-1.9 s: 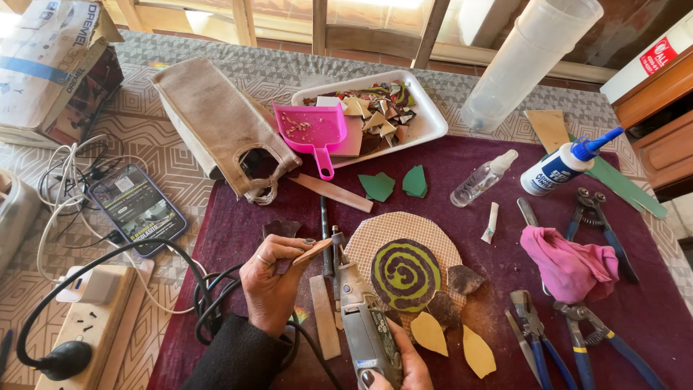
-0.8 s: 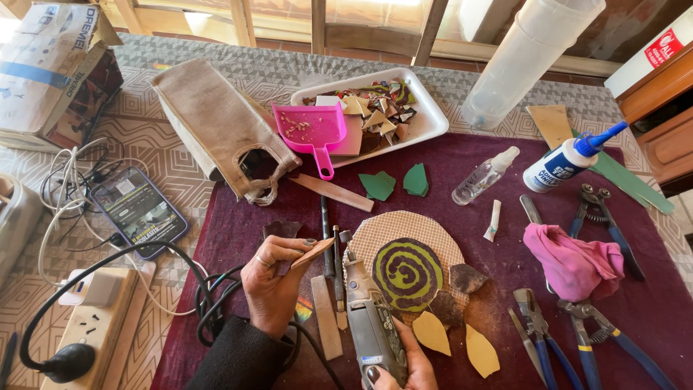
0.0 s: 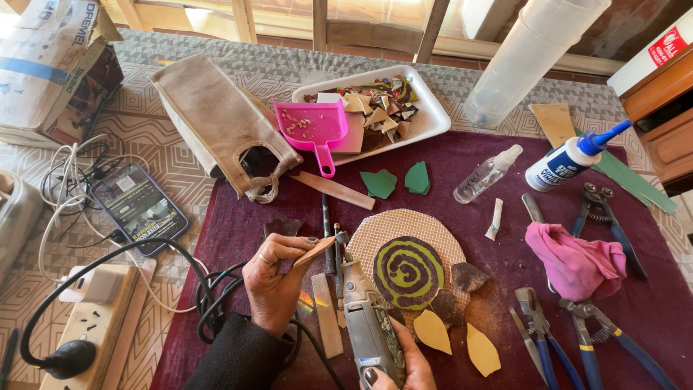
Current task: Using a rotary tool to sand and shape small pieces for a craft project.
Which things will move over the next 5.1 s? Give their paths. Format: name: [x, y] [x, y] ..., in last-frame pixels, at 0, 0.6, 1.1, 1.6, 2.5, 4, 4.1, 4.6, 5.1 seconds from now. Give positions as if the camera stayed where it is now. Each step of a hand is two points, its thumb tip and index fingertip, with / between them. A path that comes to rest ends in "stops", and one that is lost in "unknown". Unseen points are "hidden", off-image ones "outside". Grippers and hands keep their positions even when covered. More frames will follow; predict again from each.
gray rotary tool: [367, 325] [367, 325] [367, 327] [363, 333] [356, 340] [357, 338] [360, 335] [353, 340] [359, 336]
right hand: [375, 365]/[380, 316] [373, 366]/[380, 317] [371, 368]/[379, 319] [369, 373]/[379, 321] [371, 366]/[371, 324] [370, 373]/[373, 324] [370, 377]/[377, 321] [379, 377]/[370, 326] [374, 385]/[376, 325]

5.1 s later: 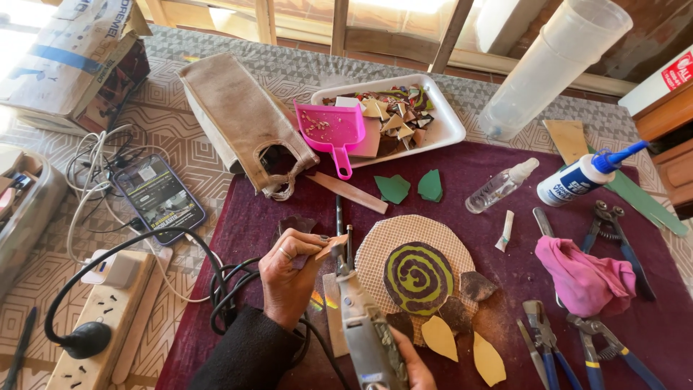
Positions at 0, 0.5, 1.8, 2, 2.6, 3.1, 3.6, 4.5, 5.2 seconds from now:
gray rotary tool: [366, 336] [362, 338] [380, 323] [377, 324] [388, 312] [382, 320] [381, 322] [366, 335] [375, 328]
yellow leaf-shaped tile piece: [331, 246] [336, 243] [329, 249] [327, 249] [321, 232] [329, 237] [336, 241] stops
left hand: [332, 248]/[314, 252] [325, 249]/[315, 253] [331, 253]/[315, 256] [332, 253]/[316, 255] [319, 241]/[315, 228] [324, 245]/[310, 233] [331, 249]/[316, 253] stops
right hand: [379, 385]/[382, 326] [384, 380]/[380, 325] [385, 366]/[390, 315] [382, 366]/[386, 319] [391, 351]/[404, 318] [387, 360]/[397, 317] [386, 361]/[393, 317] [372, 377]/[382, 323] [379, 366]/[388, 320]

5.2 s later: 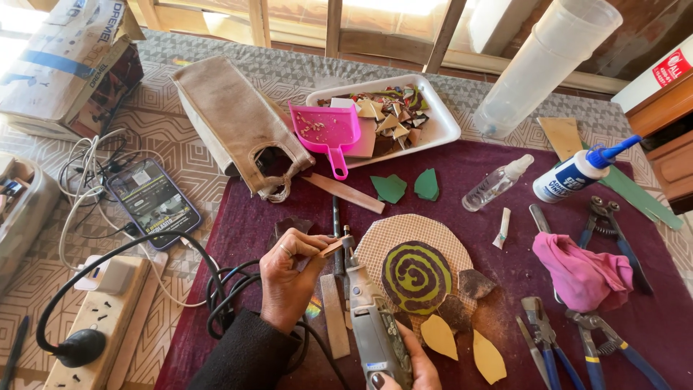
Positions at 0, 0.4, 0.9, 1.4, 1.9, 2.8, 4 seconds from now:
gray rotary tool: [375, 329] [361, 338] [378, 324] [376, 325] [377, 325] [371, 331] [374, 331]
right hand: [380, 368]/[388, 321] [370, 379]/[377, 325] [386, 369]/[389, 319] [382, 367]/[386, 319] [381, 371]/[386, 322] stops

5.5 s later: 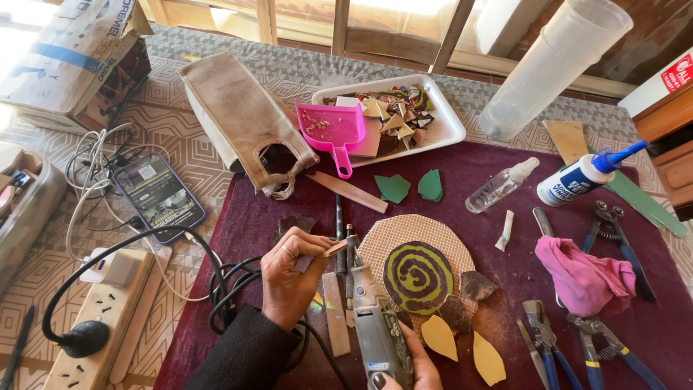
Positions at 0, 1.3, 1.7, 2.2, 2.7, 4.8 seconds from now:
gray rotary tool: [377, 328] [380, 324] [375, 326] [366, 334] [379, 323] [487, 321]
yellow leaf-shaped tile piece: [336, 247] [341, 243] [340, 244] [350, 241] [347, 242] [316, 224]
left hand: [330, 251]/[318, 254] [331, 251]/[325, 249] [330, 253]/[323, 250] [333, 253]/[326, 250] [331, 253]/[322, 251] [300, 229]/[294, 210]
right hand: [381, 367]/[390, 322] [381, 366]/[391, 319] [379, 367]/[388, 319] [370, 375]/[380, 323] [384, 367]/[393, 321] [480, 352]/[440, 337]

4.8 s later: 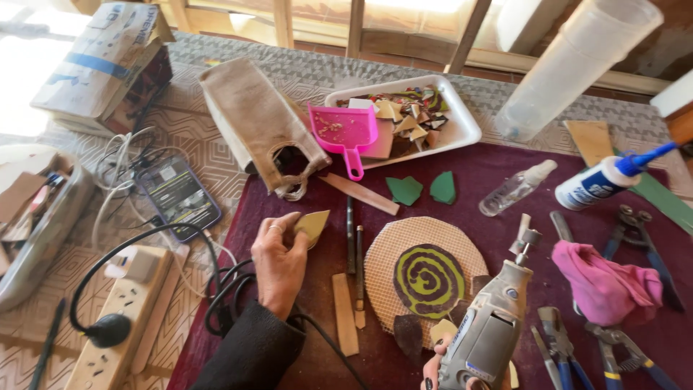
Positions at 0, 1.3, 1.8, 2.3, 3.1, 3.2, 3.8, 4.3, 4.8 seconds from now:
gray rotary tool: [489, 325] hidden [350, 302] [382, 311] [379, 313] [377, 314] [368, 323] [380, 314] [368, 323]
yellow leaf-shaped tile piece: [312, 226] [281, 196] stops
dark brown tile piece: [480, 285] [359, 210] [296, 220] [329, 238] [333, 234] stops
left hand: [300, 231]/[295, 213] [358, 219]/[350, 204] [289, 231]/[292, 219] [316, 246]/[316, 232] [322, 241]/[322, 223] [322, 240]/[322, 223] [325, 241]/[327, 224] stops

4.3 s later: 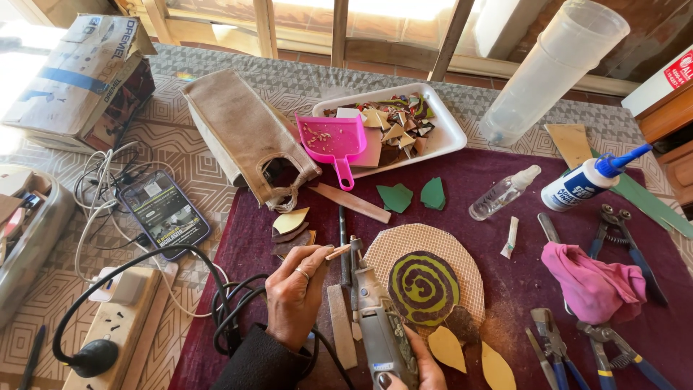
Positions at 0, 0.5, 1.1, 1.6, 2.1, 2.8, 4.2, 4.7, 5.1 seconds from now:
gray rotary tool: [381, 327] [369, 338] [381, 327] [382, 326] [380, 324] [376, 333] stops

